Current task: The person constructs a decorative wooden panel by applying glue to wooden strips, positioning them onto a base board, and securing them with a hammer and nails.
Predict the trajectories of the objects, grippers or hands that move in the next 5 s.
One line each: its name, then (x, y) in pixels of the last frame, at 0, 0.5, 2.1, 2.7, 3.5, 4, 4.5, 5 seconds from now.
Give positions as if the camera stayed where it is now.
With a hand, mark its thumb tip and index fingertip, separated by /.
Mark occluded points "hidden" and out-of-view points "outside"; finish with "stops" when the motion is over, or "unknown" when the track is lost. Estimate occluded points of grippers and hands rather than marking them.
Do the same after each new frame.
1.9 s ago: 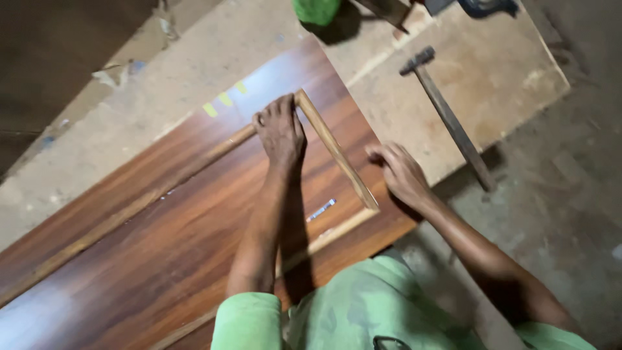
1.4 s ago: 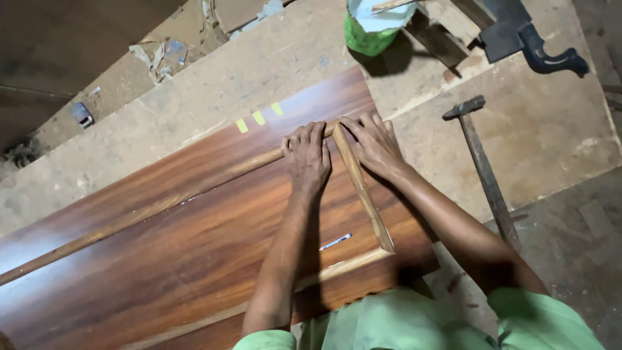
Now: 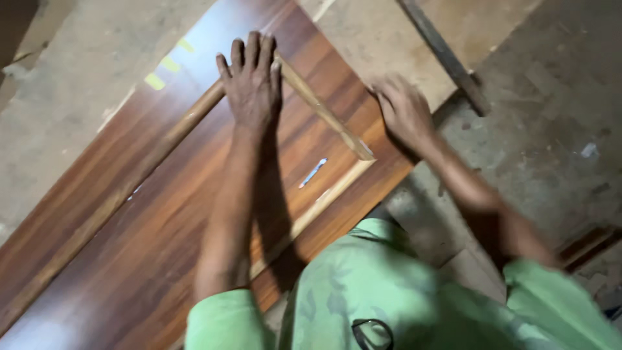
thin metal chisel: hidden hidden hidden (382, 160) (366, 163) (369, 165) (368, 168) (368, 173)
left hand: (276, 61)/(266, 32) (320, 142)/(316, 114) (368, 179)/(369, 167) (364, 154)/(362, 147) (338, 158)/(340, 140) stops
right hand: (378, 98)/(367, 84) (381, 175)/(373, 154) outside (392, 187)/(389, 167) (386, 190)/(381, 172) (386, 189)/(382, 172) (382, 192)/(379, 176) (379, 192)/(378, 175)

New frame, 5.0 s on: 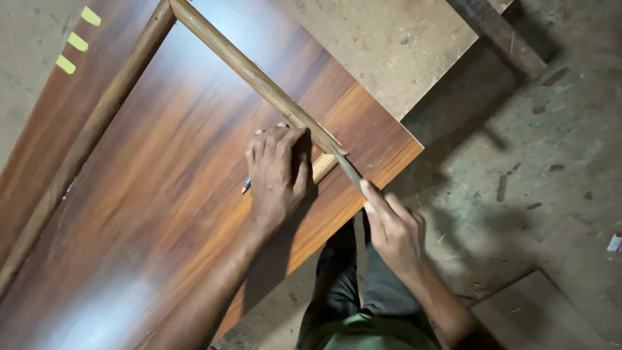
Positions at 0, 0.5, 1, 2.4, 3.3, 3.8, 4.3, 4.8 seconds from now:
blue and white pencil: (247, 185) (247, 185) (247, 185) outside hidden hidden hidden hidden
left hand: (304, 155)/(299, 129) (306, 155)/(299, 128) (307, 155)/(300, 127) (329, 22)/(325, 4) (310, 56)/(298, 48) (288, 338)/(281, 331) outside/(216, 344) (103, 326)/(75, 322)
right hand: (366, 197)/(364, 175) (379, 196)/(373, 174) (376, 197)/(372, 174) unknown

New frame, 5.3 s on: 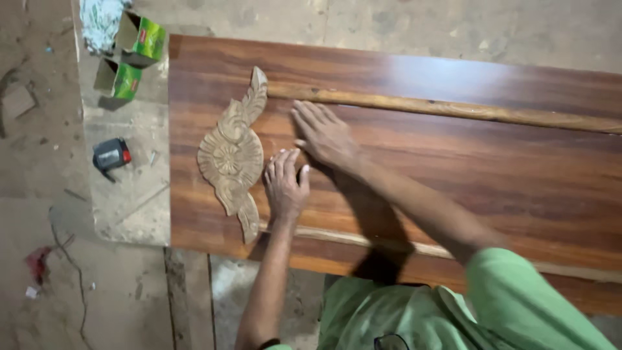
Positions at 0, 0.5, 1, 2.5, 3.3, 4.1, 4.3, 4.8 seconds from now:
left hand: (308, 167)/(296, 150) (301, 118)/(271, 97) (416, 123)/(387, 102) unknown
right hand: (301, 144)/(302, 107) (374, 147)/(374, 118) outside (379, 199)/(378, 188) (397, 249)/(391, 230) (339, 234)/(332, 213) (313, 141)/(314, 116) (538, 174)/(555, 149)

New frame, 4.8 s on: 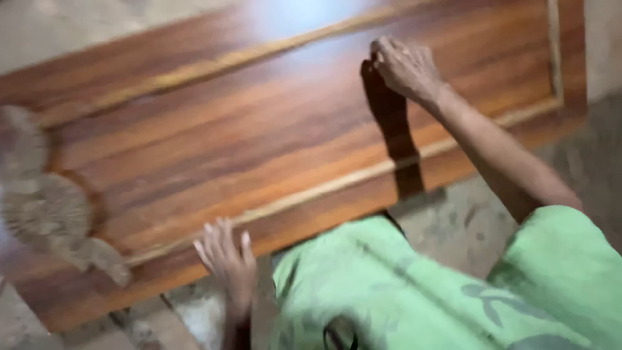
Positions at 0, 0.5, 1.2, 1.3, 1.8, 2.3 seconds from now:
left hand: (244, 238)/(230, 226) (405, 167)/(410, 145) (463, 125)/(467, 87) (480, 115)/(489, 70) (478, 119)/(489, 84) (277, 241)/(250, 249)
right hand: (358, 84)/(359, 54) (466, 139)/(471, 129) (513, 158)/(532, 141) (498, 185)/(519, 170) (490, 173)/(512, 156) (327, 59)/(335, 51)

